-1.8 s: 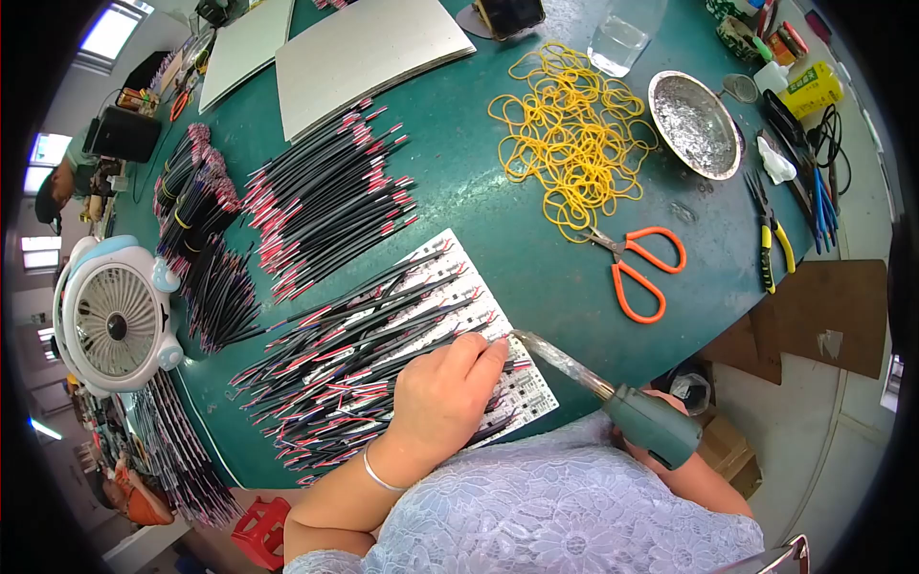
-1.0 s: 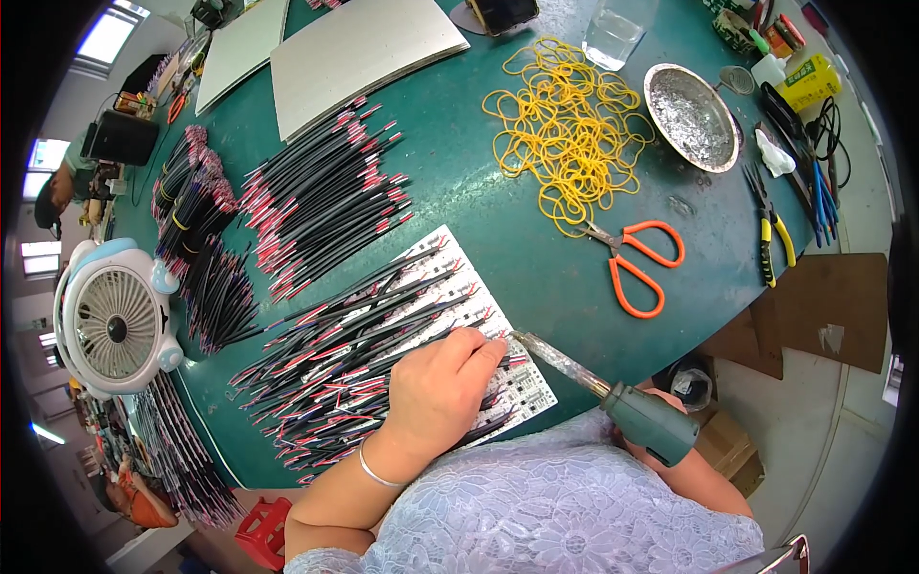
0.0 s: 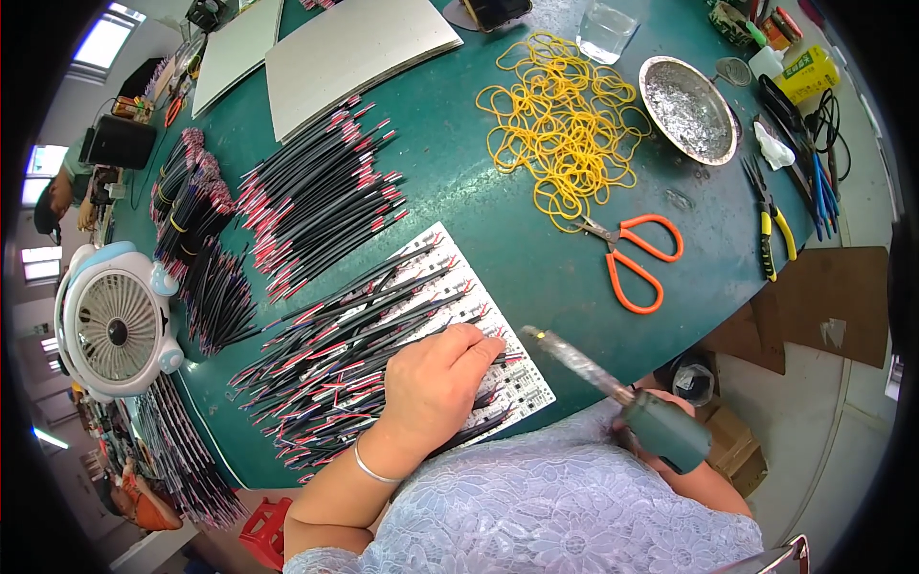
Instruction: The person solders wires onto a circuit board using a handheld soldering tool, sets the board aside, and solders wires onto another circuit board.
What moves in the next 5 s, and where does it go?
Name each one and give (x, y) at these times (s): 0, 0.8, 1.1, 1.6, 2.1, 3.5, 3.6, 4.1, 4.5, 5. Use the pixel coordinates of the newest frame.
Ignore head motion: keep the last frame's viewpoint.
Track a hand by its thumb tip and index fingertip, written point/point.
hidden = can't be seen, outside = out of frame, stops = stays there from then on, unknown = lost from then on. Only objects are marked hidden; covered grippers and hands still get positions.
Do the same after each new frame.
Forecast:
green soldering gun: (645, 413) (654, 414) (652, 414) (642, 416) (635, 416) (641, 424) (638, 423) (672, 412) (676, 417) (646, 422)
left hand: (483, 360)/(495, 345) (487, 377)/(501, 360) (495, 386)/(505, 364) (496, 387)/(507, 364) (493, 386)/(506, 364) (485, 378)/(505, 368) (485, 377)/(506, 368) (489, 382)/(509, 368) (499, 406)/(518, 388) (508, 403)/(519, 382)
right hand: (621, 433)/(619, 411) (635, 435)/(630, 425) (631, 437)/(630, 416) (624, 443)/(629, 412) (617, 447)/(621, 418) (623, 455)/(626, 425) (620, 459)/(627, 424) (652, 433)/(647, 413) (658, 444)/(653, 416) (628, 443)/(636, 413)

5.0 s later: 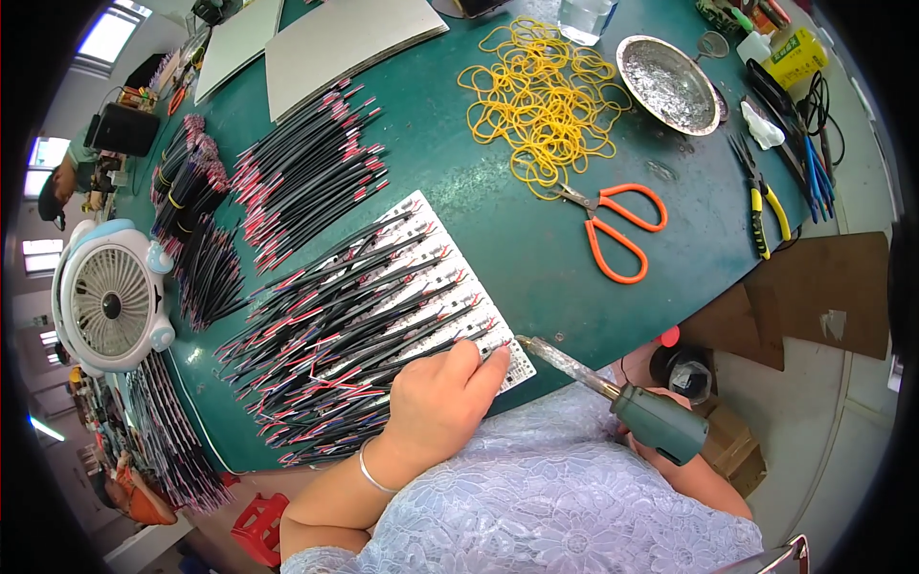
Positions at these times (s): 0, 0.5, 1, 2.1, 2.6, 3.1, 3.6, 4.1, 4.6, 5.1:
green soldering gun: (638, 408) (638, 413) (634, 413) (642, 420) (664, 409) (653, 424) (642, 422) stops
left hand: (487, 378)/(499, 355) (489, 374)/(499, 355) (492, 372)/(501, 358) (483, 369)/(501, 358) (452, 387)/(456, 380) (503, 385)/(512, 378) (502, 392)/(508, 379) (502, 395)/(512, 377) (505, 393)/(513, 377) (508, 391)/(515, 379)
right hand: (618, 430)/(627, 399) (619, 438)/(619, 416) (627, 431)/(630, 409) (620, 452)/(625, 420) (640, 438)/(638, 410) (634, 449)/(630, 422) (624, 445)/(630, 417) (628, 442)/(629, 424) (629, 446)/(633, 424) (622, 450)/(626, 430)

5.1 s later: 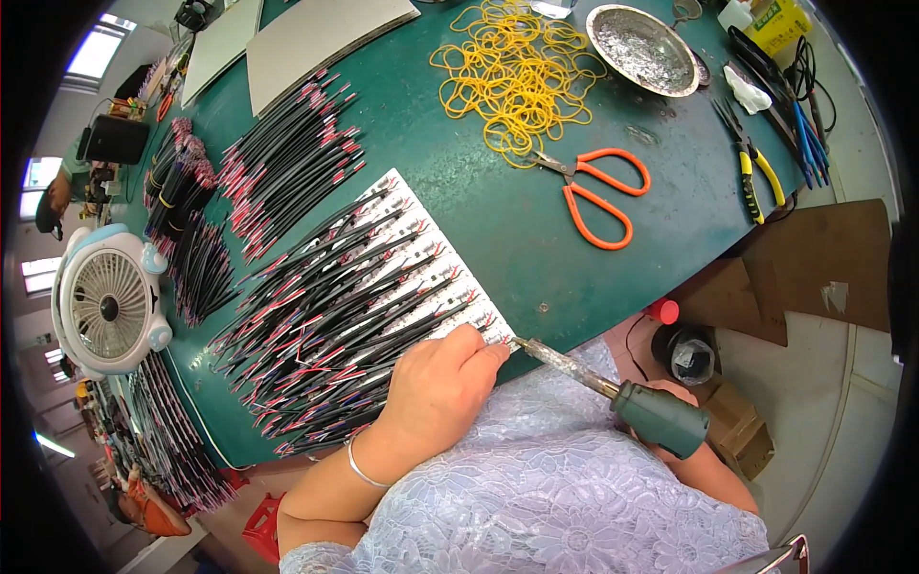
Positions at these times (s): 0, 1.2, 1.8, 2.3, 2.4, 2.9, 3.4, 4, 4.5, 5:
green soldering gun: (638, 405) (702, 368) (699, 319) (699, 340) (693, 333) (696, 267) (686, 285) (660, 282) (643, 211) (652, 233)
white circuit board covered with wires: (358, 309) (358, 309) (354, 323) (353, 324) (351, 327) (161, 484) (93, 463) (160, 427) (156, 438) (156, 438)
left hand: (495, 368)/(501, 355) (482, 363)/(498, 355) (328, 382)/(287, 332) (306, 368)/(265, 349) (299, 364)/(266, 353) (147, 557)/(154, 552) (122, 527)/(130, 522) (160, 460)/(170, 457) (78, 374)/(68, 364) (344, 75)/(326, 42)
right hand: (620, 429)/(623, 408) (670, 410)/(659, 365) (684, 379)/(648, 318) (682, 397)/(654, 341) (674, 391)/(648, 336) (684, 323)/(665, 263) (671, 355)/(645, 290) (643, 356)/(634, 294) (636, 274)/(619, 228) (646, 291)/(631, 237)

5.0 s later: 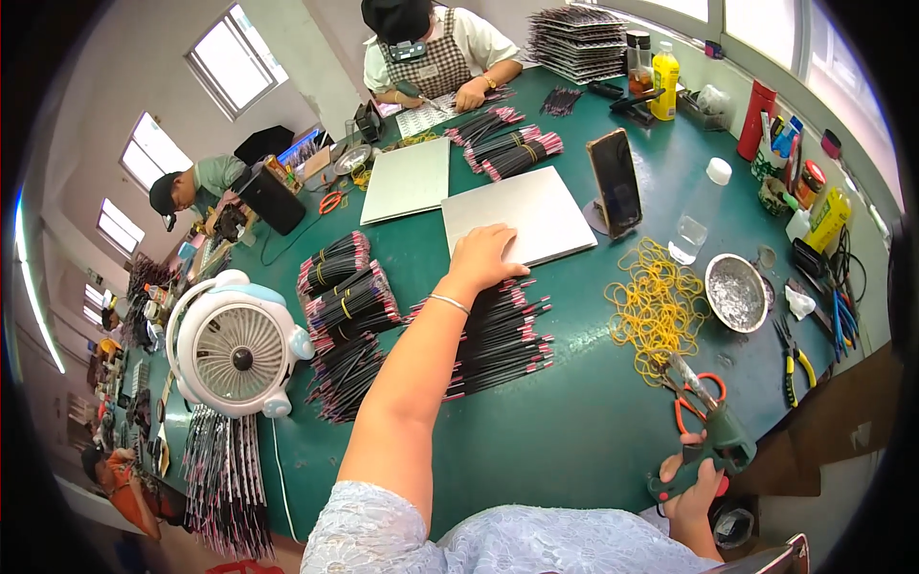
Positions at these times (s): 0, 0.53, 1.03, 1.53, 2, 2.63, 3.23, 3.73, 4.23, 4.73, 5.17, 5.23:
green soldering gun: (719, 425) (715, 425) (718, 422) (740, 404) hidden (798, 348) (685, 358) (679, 375) (685, 376) (683, 370) stops
white circuit board with silver back: (520, 218) (506, 201) (435, 296) (554, 453) (562, 448) (561, 439) stops
left hand: (524, 270)/(512, 232) (493, 227)/(498, 218) (337, 209)/(339, 202) (517, 409)/(516, 391) (548, 501)/(547, 453) (425, 418)/(426, 400) (356, 381)/(350, 353) (495, 318)/(495, 304) (443, 328)/(440, 304) (357, 367)/(355, 348) (357, 352)/(351, 348) (351, 347)/(343, 345)
right hand: (711, 461)/(706, 427) (705, 458)/(698, 430) (706, 458)/(697, 429) (734, 430)/(725, 406) unknown

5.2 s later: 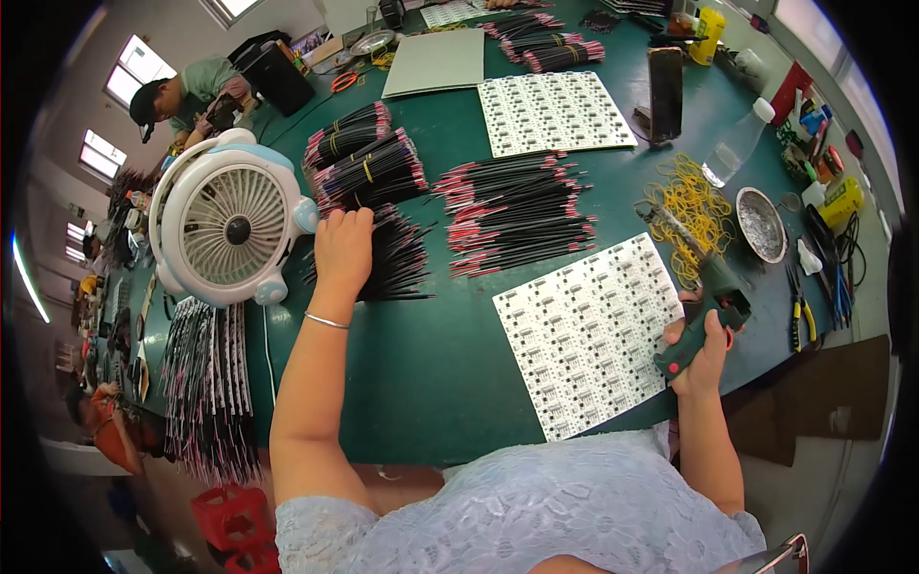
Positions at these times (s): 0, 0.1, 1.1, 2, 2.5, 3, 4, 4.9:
green soldering gun: (715, 276) (716, 276) (780, 290) (614, 352) (607, 354) (620, 348) (649, 320) (628, 359)
handful of black wires with purple tips: (352, 230) (351, 225) (414, 325) (442, 333) (443, 333) (441, 334) (445, 339) (443, 358)
single black wire: hidden hidden hidden (468, 314) (469, 315) (469, 316) (442, 310) (442, 310)
left hand: (373, 226)/(366, 221) (367, 219)/(359, 216) (438, 302)/(447, 278) (475, 325)/(485, 308) (477, 325)/(485, 309) (477, 326)/(485, 310) (474, 341)/(483, 318) (476, 352)/(492, 332)
right hand: (714, 311)/(699, 289) (713, 311)/(699, 290) (767, 348)/(760, 295) (615, 397)/(607, 374) (613, 397)/(608, 367) (624, 390)/(612, 365) (651, 354)/(637, 330) (629, 396)/(618, 376)

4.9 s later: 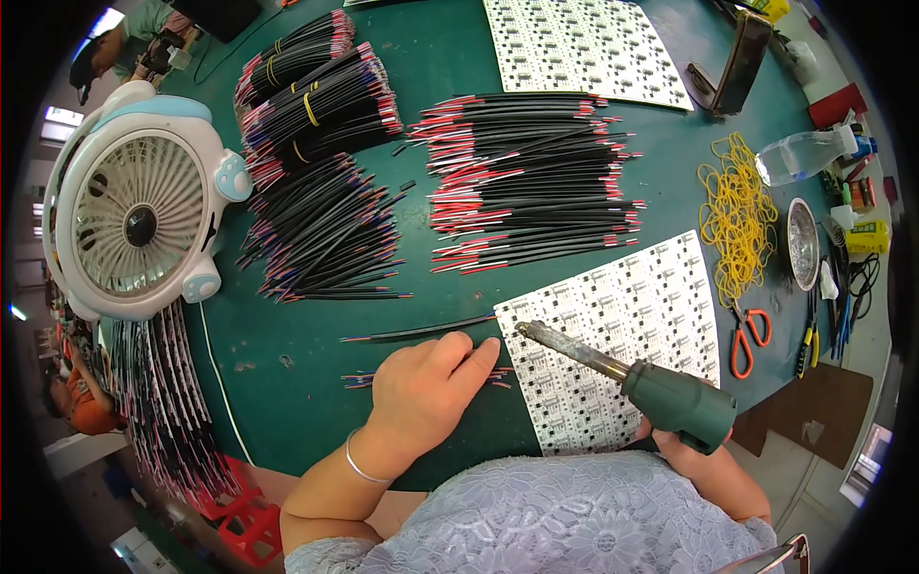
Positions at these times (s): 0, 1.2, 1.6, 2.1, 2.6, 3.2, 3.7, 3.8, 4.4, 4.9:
green soldering gun: (650, 387) (645, 386) (634, 395) (726, 385) (683, 390) (637, 381) (659, 383) (686, 382) (684, 404) (641, 406)
handful of black wires with purple tips: (425, 379) (425, 374) (423, 374) (343, 466) (440, 402) (434, 370) (435, 369) (435, 371) (447, 393) (449, 393)
single black wire: (471, 352) (471, 348) (471, 348) (430, 339) stops
single black wire: hidden hidden hidden hidden (460, 356) (475, 346) (485, 340) (484, 342) (465, 353) (465, 353)
left hand: (467, 368)/(490, 347) (469, 365)/(492, 346) (471, 365)/(490, 346) (400, 438)/(398, 428) (442, 396)/(462, 370) (466, 367)/(486, 349) (473, 360)/(482, 352) (467, 366)/(487, 349) (471, 391)/(491, 372) (479, 387)/(503, 367)
right hand: (645, 431)/(636, 407) (646, 429)/(638, 409) (638, 439)/(633, 416) (716, 440)/(705, 377) (675, 436)/(675, 383) (639, 431)/(636, 405) (642, 428)/(639, 405) (678, 431)/(659, 384) (667, 437)/(661, 414) (650, 432)/(644, 412)

